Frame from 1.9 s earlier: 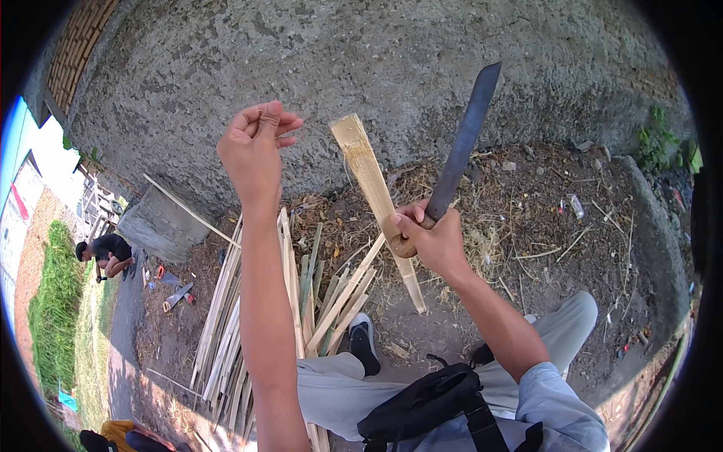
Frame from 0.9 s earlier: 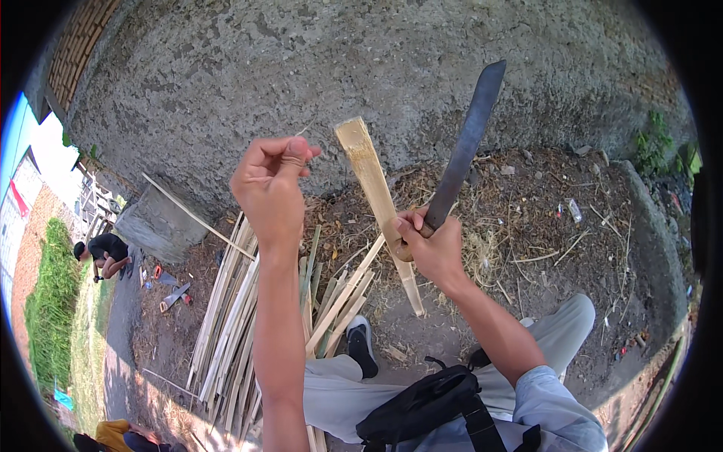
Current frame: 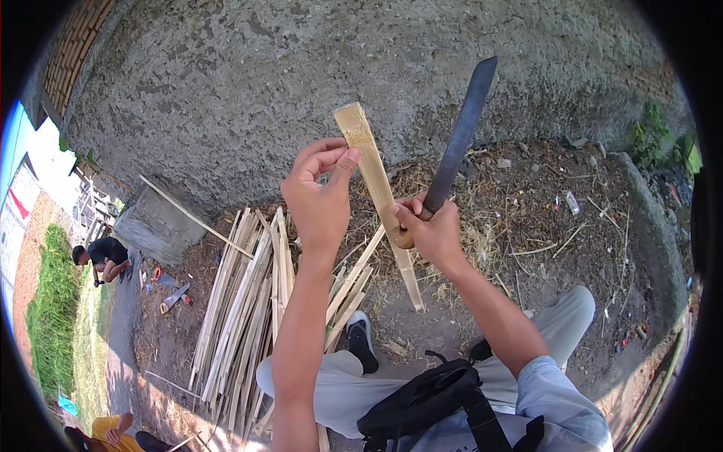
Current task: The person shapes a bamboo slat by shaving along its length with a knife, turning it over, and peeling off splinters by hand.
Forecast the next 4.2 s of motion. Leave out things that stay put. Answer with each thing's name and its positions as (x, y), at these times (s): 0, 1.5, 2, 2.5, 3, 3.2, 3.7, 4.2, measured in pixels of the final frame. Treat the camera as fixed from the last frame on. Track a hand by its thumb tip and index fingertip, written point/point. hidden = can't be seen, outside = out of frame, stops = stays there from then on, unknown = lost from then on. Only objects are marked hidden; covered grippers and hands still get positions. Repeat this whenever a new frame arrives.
pale bamboo slat: (382, 199) (381, 199) (377, 201) (410, 192) (348, 216) (326, 234) (305, 262) (300, 266)
machete with wooden handle: (454, 154) (454, 153) (452, 154) (479, 157) (403, 163) (386, 175) (432, 314) (428, 314)
left hand: (357, 150)/(349, 146) (354, 172)/(360, 179) (348, 209)/(357, 212) (356, 270)/(360, 274) (337, 242)/(318, 181) (323, 201)/(324, 199) (259, 222)/(262, 230) (260, 246)/(261, 228)
right hand: (398, 205)/(416, 214) (397, 204)/(415, 218) (395, 208)/(411, 221) (423, 194)/(439, 203) (372, 225)/(397, 217) (364, 230)/(384, 228) (435, 330)/(445, 334) (430, 332)/(438, 333)

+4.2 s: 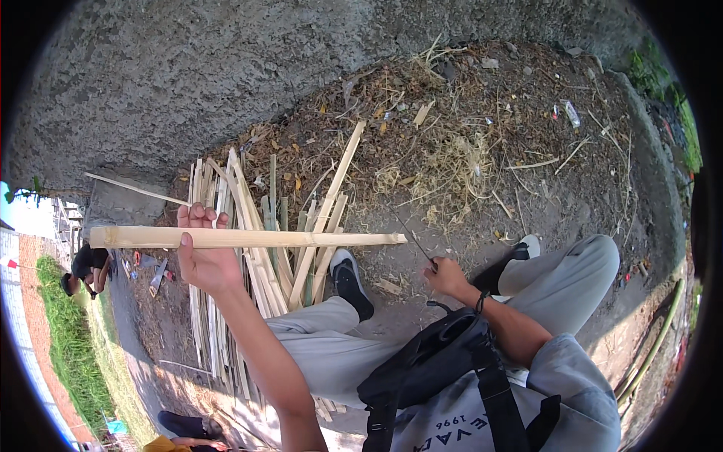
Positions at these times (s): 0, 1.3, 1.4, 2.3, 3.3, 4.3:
pale bamboo slat: (243, 238) (247, 247) (249, 248) (260, 267) (255, 266) (250, 254)
machete with wooden handle: (419, 246) (345, 219) (335, 221) (360, 238) (362, 245) (363, 246)
left hand: (183, 232)/(184, 203) (213, 253)/(268, 238) (217, 252)/(274, 243) (210, 277)/(257, 261) (199, 270)/(240, 260) (186, 251)/(220, 249)
right hand: (424, 269)/(434, 268) (384, 245)/(379, 248) (380, 249)/(383, 262) (379, 257)/(382, 265) (385, 267)/(391, 274) (390, 267)/(395, 272)

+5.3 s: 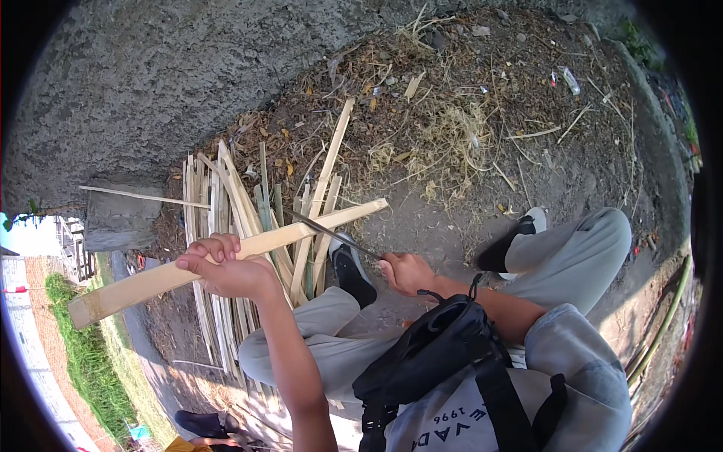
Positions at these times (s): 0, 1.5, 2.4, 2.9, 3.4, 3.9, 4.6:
pale bamboo slat: (235, 252) (226, 255) (216, 229) (230, 244) (232, 254) (235, 259) (239, 258)
machete with wooden handle: (342, 238) (360, 229) (395, 222) (351, 229) (332, 238) (302, 245) (297, 222)
left hand: (174, 261)/(209, 256) (179, 257)/(214, 252) (185, 215)/(222, 225) (199, 219)/(223, 238) (196, 240)/(221, 256) (198, 244)/(231, 260) (216, 230)/(249, 249)
right hand: (385, 254)/(392, 261) (388, 250)/(396, 259) (406, 238)/(411, 248) (377, 253)/(386, 251) (359, 256)/(368, 261) (349, 267)/(361, 269) (349, 259)/(359, 260)

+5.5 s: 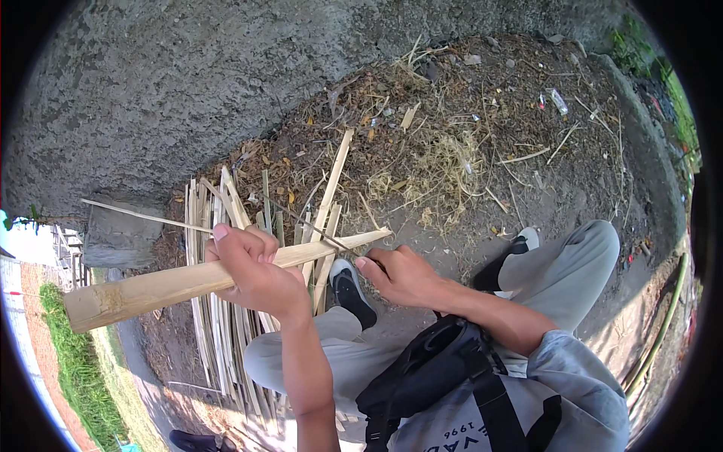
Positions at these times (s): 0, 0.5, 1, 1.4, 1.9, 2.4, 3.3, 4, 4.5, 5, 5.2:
pale bamboo slat: (239, 269) (242, 273) (243, 290) (245, 286) (243, 291) (240, 280) (246, 285) (237, 289) (229, 285) (232, 282) (232, 277)
machete with wooden handle: (328, 237) (324, 244) (300, 261) (336, 250) (332, 249) (332, 252) (371, 253) (382, 246) (364, 258) (362, 254) (380, 252)
left hand: (221, 219)/(244, 254) (207, 239)/(236, 266) (201, 259)/(232, 284) (207, 256)/(237, 281) (213, 258)/(244, 285) (199, 256)/(229, 282) (196, 268)/(224, 291) (199, 258)/(222, 281) (203, 254)/(225, 275) (197, 256)/(219, 278) (199, 251)/(221, 277)
right hand: (363, 259)/(374, 264) (366, 272)/(378, 280) (345, 284)/(361, 292) (354, 257)/(368, 265) (363, 265)/(374, 274) (360, 267)/(371, 272) (386, 262)/(395, 268) (404, 266)/(409, 272) (396, 276)/(401, 281) (392, 269)/(398, 280) (401, 265)/(406, 276)

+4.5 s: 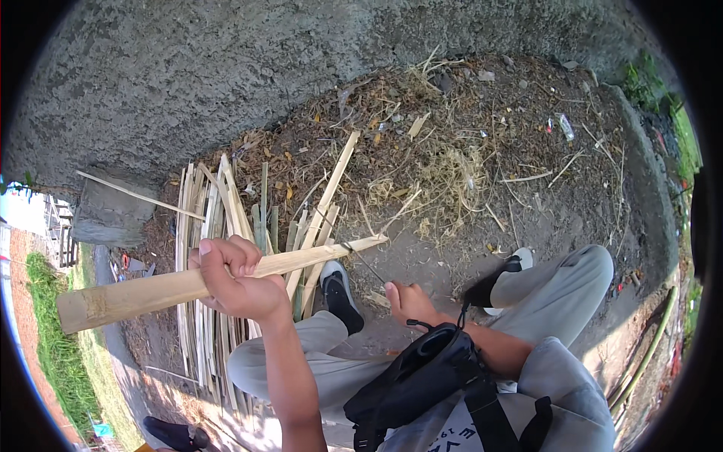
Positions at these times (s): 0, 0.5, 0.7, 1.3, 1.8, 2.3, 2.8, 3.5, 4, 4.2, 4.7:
pale bamboo slat: (226, 277) (229, 274) (230, 268) (234, 266) (237, 266) (241, 260) (225, 258) (241, 268) (259, 282) stops
machete with wooden handle: (361, 260) (360, 256) (378, 256) (396, 253) (399, 255) (368, 270) (361, 265) (350, 263) (368, 265) (345, 267) (371, 260)
left hand: (201, 240)/(223, 265) (194, 242)/(214, 268) (197, 236)/(217, 267) (212, 225)/(223, 255) (222, 227)/(230, 257) (191, 227)/(206, 253) (175, 232)/(195, 260) (192, 239)/(216, 272) (199, 263)/(227, 294) (193, 264)/(223, 293) (196, 259)/(225, 288)
right hand: (393, 282)/(396, 288) (389, 275)/(394, 286) (398, 272)/(401, 283) (410, 272)/(415, 281) (408, 274)/(417, 285) (389, 287)/(397, 293) (391, 289)/(401, 294) (383, 285)/(383, 293) (383, 284)/(388, 292) (379, 287)/(383, 294) (386, 274)/(390, 287)

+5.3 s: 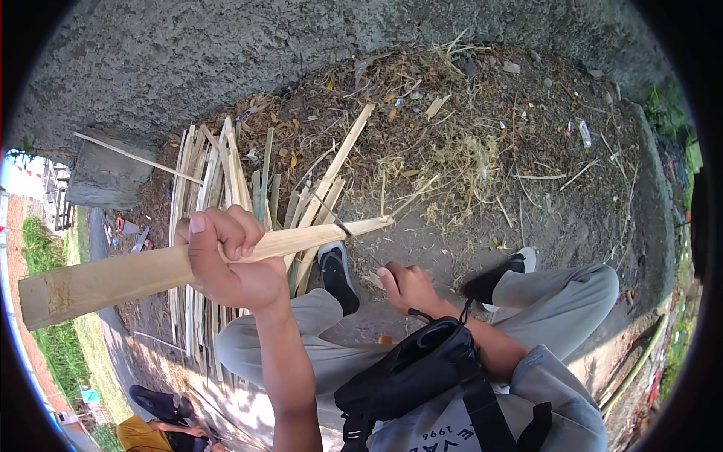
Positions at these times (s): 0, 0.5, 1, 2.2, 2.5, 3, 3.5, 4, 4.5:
pale bamboo slat: (220, 255) (203, 267) (217, 259) (236, 249) (237, 247) (232, 247) (229, 246) (248, 154) (254, 126)
machete with wooden handle: (356, 241) (363, 218) (373, 243) (395, 238) (385, 241) (404, 243) (402, 237) (408, 251) (415, 251)
left hand: (192, 215)/(211, 247) (215, 212)/(233, 247) (180, 223)/(198, 252) (185, 206)/(203, 241) (202, 198)/(213, 237) (214, 201)/(225, 240) (212, 188)/(222, 229) (261, 105)/(261, 163) (309, 88)/(301, 141)
right hand: (385, 264)/(391, 273) (393, 251)/(398, 261) (393, 265)/(399, 273) (405, 257)/(410, 271) (399, 260)/(404, 271) (409, 259)/(414, 268) (412, 255)/(418, 268) (416, 258)/(419, 265) (420, 270)/(427, 278)

